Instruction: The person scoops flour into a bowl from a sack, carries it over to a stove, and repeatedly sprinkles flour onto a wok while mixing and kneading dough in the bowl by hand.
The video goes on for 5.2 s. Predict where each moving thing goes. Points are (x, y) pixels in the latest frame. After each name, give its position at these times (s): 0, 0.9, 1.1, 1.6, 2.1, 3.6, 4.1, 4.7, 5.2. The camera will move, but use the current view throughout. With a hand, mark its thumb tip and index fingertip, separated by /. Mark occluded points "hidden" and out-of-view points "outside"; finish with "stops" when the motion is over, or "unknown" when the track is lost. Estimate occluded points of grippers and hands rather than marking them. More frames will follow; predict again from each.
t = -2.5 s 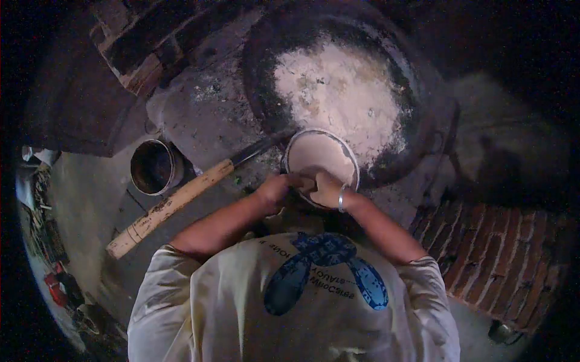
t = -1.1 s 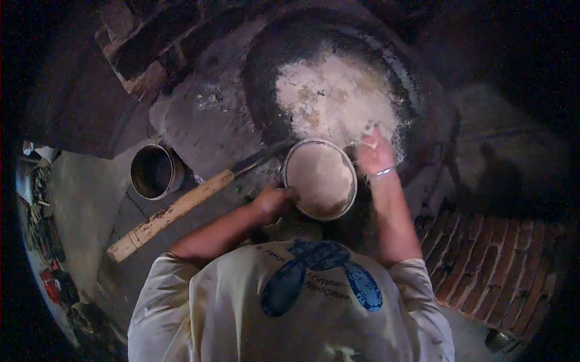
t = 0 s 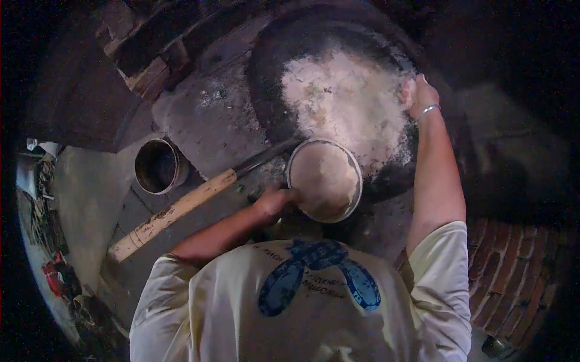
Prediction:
round metal bowl of flour: (324, 180) (317, 196) (314, 197) (318, 189) (315, 176) (315, 184) (301, 187) (322, 180) (332, 153)
left hand: (298, 194)/(306, 193) (293, 211)/(297, 211) (291, 212)/(295, 207) (294, 208)/(299, 199) (291, 193)/(295, 183) (292, 203)/(296, 199) (278, 204)/(282, 196) (296, 196)/(303, 197) (310, 172)/(314, 169)
right hand: (416, 77)/(409, 80) (314, 209)/(309, 201) (355, 172)/(349, 168) (388, 122)/(383, 114) (387, 87)/(383, 81) (309, 207)/(310, 195) (312, 176)/(312, 177) (391, 107)/(386, 108) (409, 78)/(405, 79)

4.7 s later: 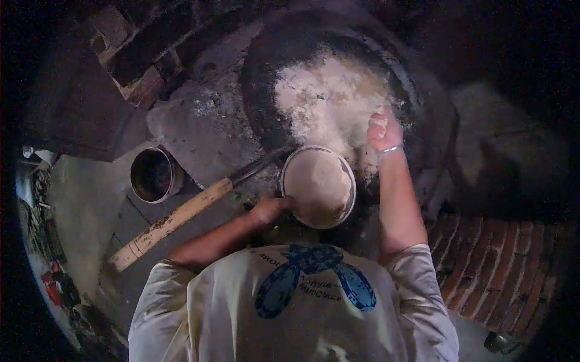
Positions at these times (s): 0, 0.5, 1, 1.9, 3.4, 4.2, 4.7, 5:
round metal bowl of flour: (318, 187) (327, 161) (331, 164) (304, 188) (346, 234) (384, 205) (384, 199) (392, 199)
left hand: (293, 204)/(300, 204) (306, 181)/(309, 177) (309, 183)/(312, 180) (281, 205)/(286, 200) (325, 247)/(326, 247) (368, 218)/(368, 217) (367, 215)/(367, 213) (379, 212)/(377, 213)
right hand: (384, 115)/(379, 116) (402, 85)/(397, 86) (439, 95)/(435, 93) (292, 206)/(304, 188) (354, 223)/(353, 218) (377, 208)/(371, 204) (441, 153)/(439, 151) (456, 149)/(454, 145)

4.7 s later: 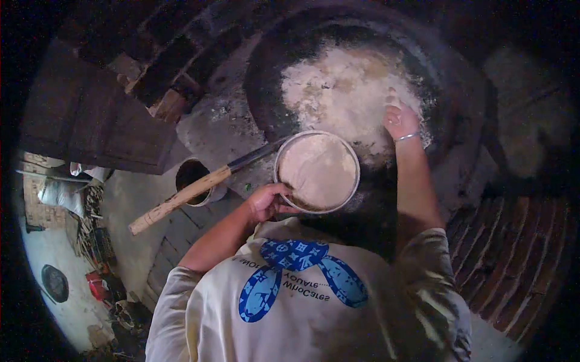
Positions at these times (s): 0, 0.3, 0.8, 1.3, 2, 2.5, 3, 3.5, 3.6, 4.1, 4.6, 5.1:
round metal bowl of flour: (317, 172) (322, 168) (330, 169) (339, 147) (345, 87) (318, 141) (318, 161) (325, 170) (332, 171) (354, 164) (332, 163) (315, 161)
left hand: (288, 191)/(296, 191) (294, 184)/(301, 188) (302, 186)/(308, 190) (309, 170)/(310, 168) (321, 99)/(319, 99) (292, 161)/(297, 159) (296, 180)/(302, 178) (303, 189)/(307, 184) (309, 189)/(312, 185) (330, 183)/(335, 182) (308, 183)/(313, 181) (295, 175)/(299, 174)
right hand: (401, 99)/(396, 96) (429, 90)/(425, 86) (438, 88)/(430, 85) (447, 66)/(443, 60) (363, 64)/(365, 63) (371, 93)/(370, 94) (320, 165)/(314, 156) (401, 105)/(394, 104) (416, 105)/(411, 102) (449, 103)/(446, 100) (422, 97)/(420, 91) (320, 178)/(323, 158)

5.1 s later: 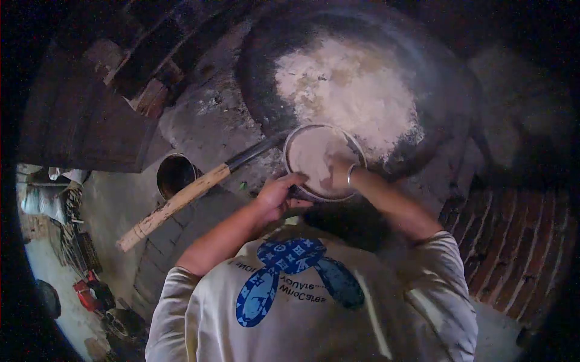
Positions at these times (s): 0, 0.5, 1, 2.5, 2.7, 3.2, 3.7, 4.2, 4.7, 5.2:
round metal bowl of flour: (324, 163) (321, 172) (321, 174) (338, 169) (335, 168) (341, 170) (344, 168) (335, 178) (333, 178) (337, 172)
left hand: (302, 180)/(305, 177) (299, 192)/(302, 185) (298, 192)/(302, 189) (312, 188)/(314, 182) (310, 187)/(311, 181) (317, 190)/(319, 181) (322, 190)/(326, 187) (311, 201)/(313, 192) (310, 200)/(313, 195) (310, 194)/(312, 187)
right hand: (325, 179)/(328, 156) (324, 150)/(320, 145) (326, 167)/(328, 167) (367, 137)/(360, 136) (349, 135)/(347, 134) (346, 145)/(344, 139) (316, 150)/(323, 148) (350, 157)/(342, 157) (353, 154)/(348, 146) (388, 101)/(376, 97)

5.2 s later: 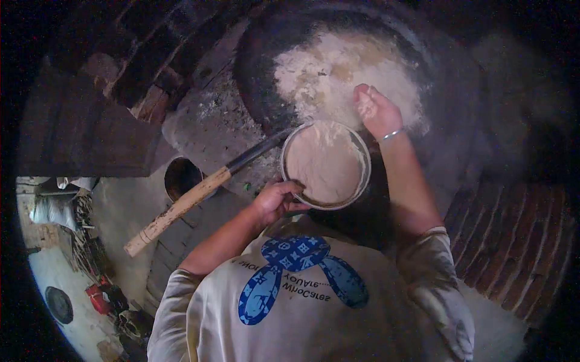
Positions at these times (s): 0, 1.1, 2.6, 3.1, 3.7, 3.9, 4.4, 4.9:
round metal bowl of flour: (326, 165) (299, 167) (328, 163) (322, 162) (326, 160) (335, 149) (361, 110) (342, 94)
left hand: (299, 188)/(303, 181) (274, 190)/(278, 189) (301, 185)/(306, 180) (294, 182)/(301, 181) (299, 179)/(300, 168) (309, 168)/(305, 149) (332, 137)/(318, 105) (314, 120)/(306, 100)
right hand: (374, 89)/(362, 85) (320, 121)/(321, 118) (385, 92)/(375, 88) (369, 61)/(359, 63) (316, 190)/(318, 179) (328, 171)/(328, 156) (372, 107)/(367, 103) (369, 67)/(361, 73)

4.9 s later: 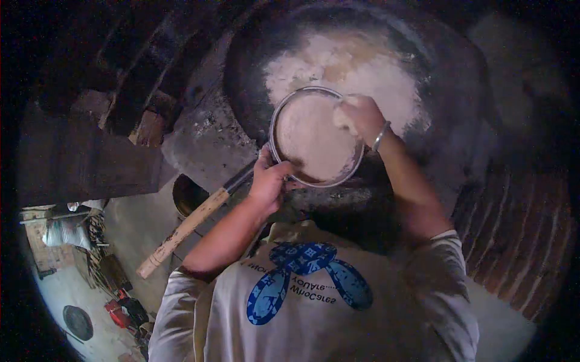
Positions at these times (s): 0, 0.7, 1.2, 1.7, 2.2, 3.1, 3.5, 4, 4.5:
round metal bowl of flour: (317, 137) (275, 115) (235, 102) (236, 80) (158, 153) (228, 121) (277, 101) (241, 78) (317, 110)
left hand: (293, 166)/(286, 145) (250, 145)/(248, 130) (216, 137)/(215, 120) (215, 111)/(217, 99) (143, 190)/(150, 167) (211, 153)/(197, 126) (249, 145)/(216, 103) (216, 112)/(215, 92) (292, 149)/(282, 124)
right hand: (343, 101)/(337, 106) (307, 45)/(301, 46) outside outside (186, 148)/(190, 134) (279, 53)/(279, 53) (303, 63)/(292, 70) (222, 57)/(229, 60) (284, 133)/(276, 120)

